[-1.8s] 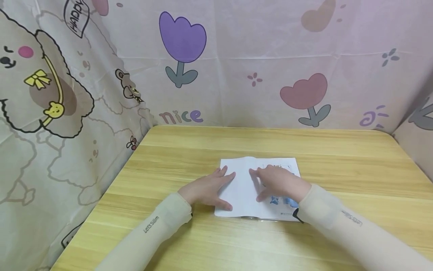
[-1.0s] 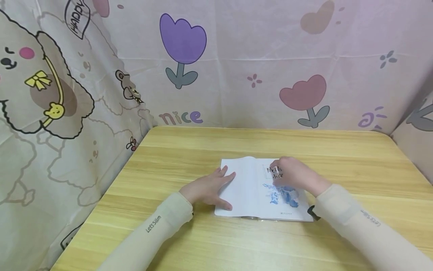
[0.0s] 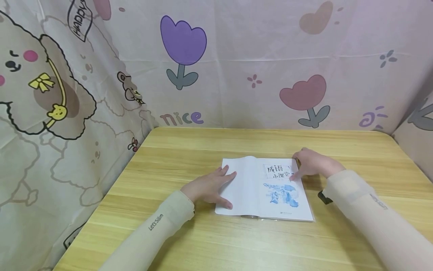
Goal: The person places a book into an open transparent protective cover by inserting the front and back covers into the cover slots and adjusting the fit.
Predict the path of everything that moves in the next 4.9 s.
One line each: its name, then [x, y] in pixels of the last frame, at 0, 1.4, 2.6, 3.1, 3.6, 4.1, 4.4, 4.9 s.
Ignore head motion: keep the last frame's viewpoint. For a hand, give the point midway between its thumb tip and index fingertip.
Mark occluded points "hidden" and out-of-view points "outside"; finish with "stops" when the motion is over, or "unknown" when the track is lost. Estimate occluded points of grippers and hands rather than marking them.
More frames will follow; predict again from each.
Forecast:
yellow paperback book: [260, 187] [261, 187] [263, 185] [266, 183] [268, 181] [268, 180] [267, 180] [264, 179]
right hand: [289, 171] [289, 169] [298, 173] [301, 166] [298, 161] [290, 156] [284, 154] [277, 153]

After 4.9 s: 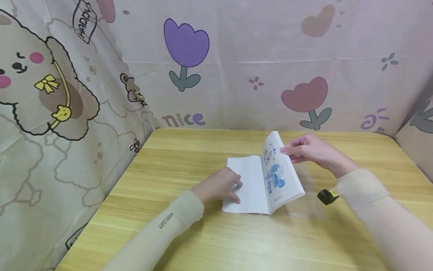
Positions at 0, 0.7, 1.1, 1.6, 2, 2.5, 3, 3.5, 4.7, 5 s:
yellow paperback book: [266, 181] [258, 181] [252, 183] [244, 185] [243, 186] [242, 186] [241, 186] [246, 184] [251, 184] [250, 185]
left hand: [236, 196] [238, 190] [238, 171] [233, 169] [229, 173] [227, 175] [224, 180] [218, 183] [235, 168] [254, 162]
right hand: [278, 154] [264, 154] [251, 155] [237, 161] [231, 164] [232, 163] [242, 160] [259, 160] [269, 160] [265, 162]

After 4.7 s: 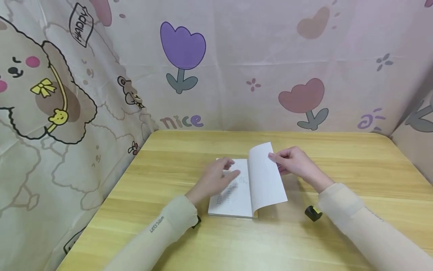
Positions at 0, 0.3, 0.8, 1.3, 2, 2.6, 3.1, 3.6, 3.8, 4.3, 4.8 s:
left hand: [233, 169] [251, 164] [255, 169] [254, 172] [257, 175] [260, 179] stops
right hand: [267, 161] [263, 163] [260, 168] [273, 175] [280, 182] stops

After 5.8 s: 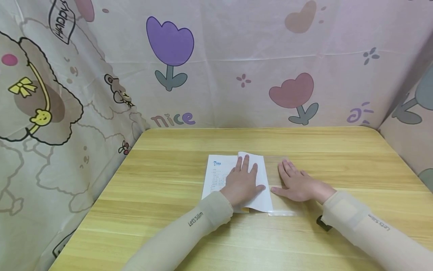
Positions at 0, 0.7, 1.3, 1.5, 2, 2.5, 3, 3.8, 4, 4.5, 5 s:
yellow paperback book: [238, 183] [241, 183] [243, 183] [243, 183] [243, 183] [243, 183] [242, 183] [245, 183] [246, 183] [249, 183] [251, 183]

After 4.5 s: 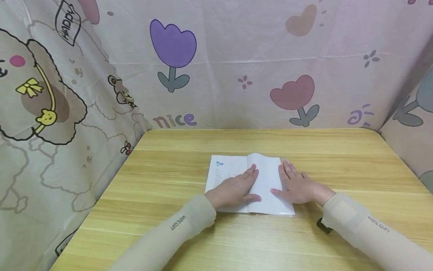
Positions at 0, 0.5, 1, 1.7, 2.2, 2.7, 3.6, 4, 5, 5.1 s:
yellow paperback book: [250, 184] [252, 184] [254, 184] [255, 184] [255, 182] [256, 180] [273, 180] [273, 179] [251, 183] [251, 183]
transparent plastic book cover: [279, 186] [279, 186] [279, 186] [279, 186] [278, 183] [277, 181] [293, 178] [292, 176] [257, 183] [255, 183]
left hand: [256, 185] [261, 187] [263, 187] [263, 188] [263, 185] [260, 183] [234, 182] [234, 181] [229, 167] [228, 165]
right hand: [272, 179] [273, 178] [273, 177] [287, 161] [282, 177] [281, 172] [299, 165] [294, 159] [256, 173] [254, 176]

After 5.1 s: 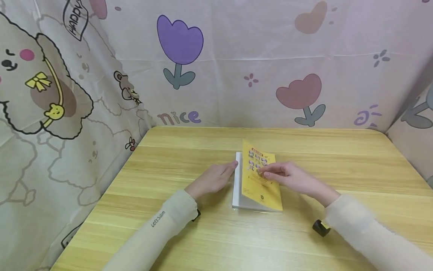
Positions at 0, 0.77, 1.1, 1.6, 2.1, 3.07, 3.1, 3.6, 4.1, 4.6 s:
yellow paperback book: [256, 181] [255, 179] [256, 176] [259, 172] stops
transparent plastic book cover: [260, 181] [255, 181] [256, 177] [259, 173] [260, 172] [260, 172] [260, 172] [258, 171] stops
left hand: [233, 163] [236, 174] [238, 173] [239, 170] [240, 169] unknown
right hand: [259, 175] [257, 203] [261, 195] [277, 186] [276, 189] [280, 195] [280, 195] [276, 195] stops

